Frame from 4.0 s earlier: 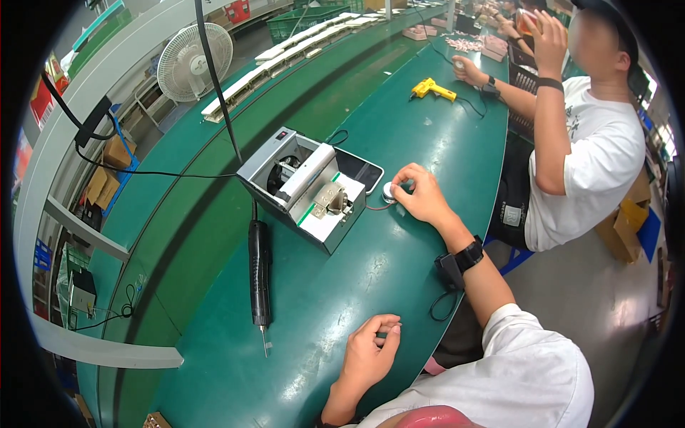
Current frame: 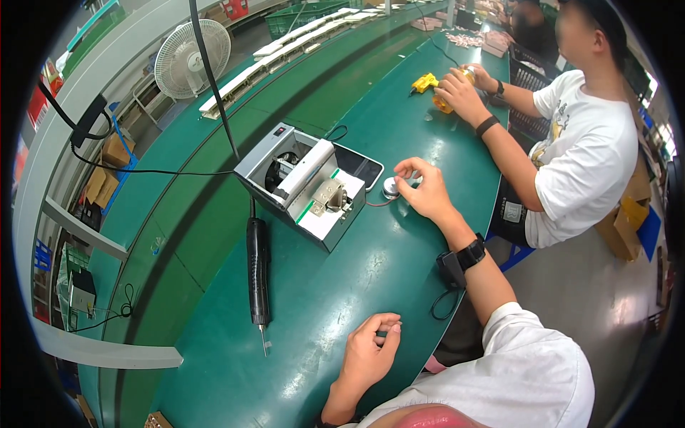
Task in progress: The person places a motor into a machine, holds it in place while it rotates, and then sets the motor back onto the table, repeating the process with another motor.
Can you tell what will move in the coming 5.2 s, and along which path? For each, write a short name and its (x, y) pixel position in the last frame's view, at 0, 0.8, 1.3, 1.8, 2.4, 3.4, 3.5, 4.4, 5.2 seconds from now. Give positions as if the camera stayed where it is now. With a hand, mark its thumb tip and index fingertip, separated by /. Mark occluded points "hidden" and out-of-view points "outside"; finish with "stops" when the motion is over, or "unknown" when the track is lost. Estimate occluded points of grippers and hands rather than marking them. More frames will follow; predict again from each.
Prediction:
left hand: (397, 327)/(396, 318) (415, 306)/(416, 299) (433, 269)/(429, 261) (417, 265)/(434, 253) (402, 259)/(402, 244) (413, 318)/(412, 309) (412, 320)/(410, 311) (396, 318)/(394, 311) (399, 325)/(398, 317)
right hand: (397, 178)/(398, 171) (421, 169)/(414, 164) (427, 145)/(429, 143) unknown

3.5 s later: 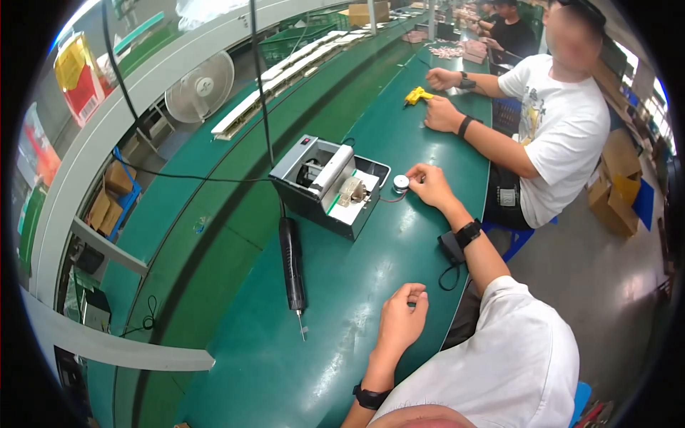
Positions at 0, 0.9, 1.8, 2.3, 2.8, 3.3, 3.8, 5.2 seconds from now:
left hand: (423, 293)/(420, 286) (409, 295)/(406, 290) (413, 299)/(410, 293) stops
right hand: (409, 180)/(409, 176) (394, 172)/(394, 170) (395, 175)/(396, 174) (397, 173)/(397, 170) (398, 171)/(398, 167) (397, 175)/(396, 169) (394, 177)/(394, 170) (385, 160)/(387, 155)

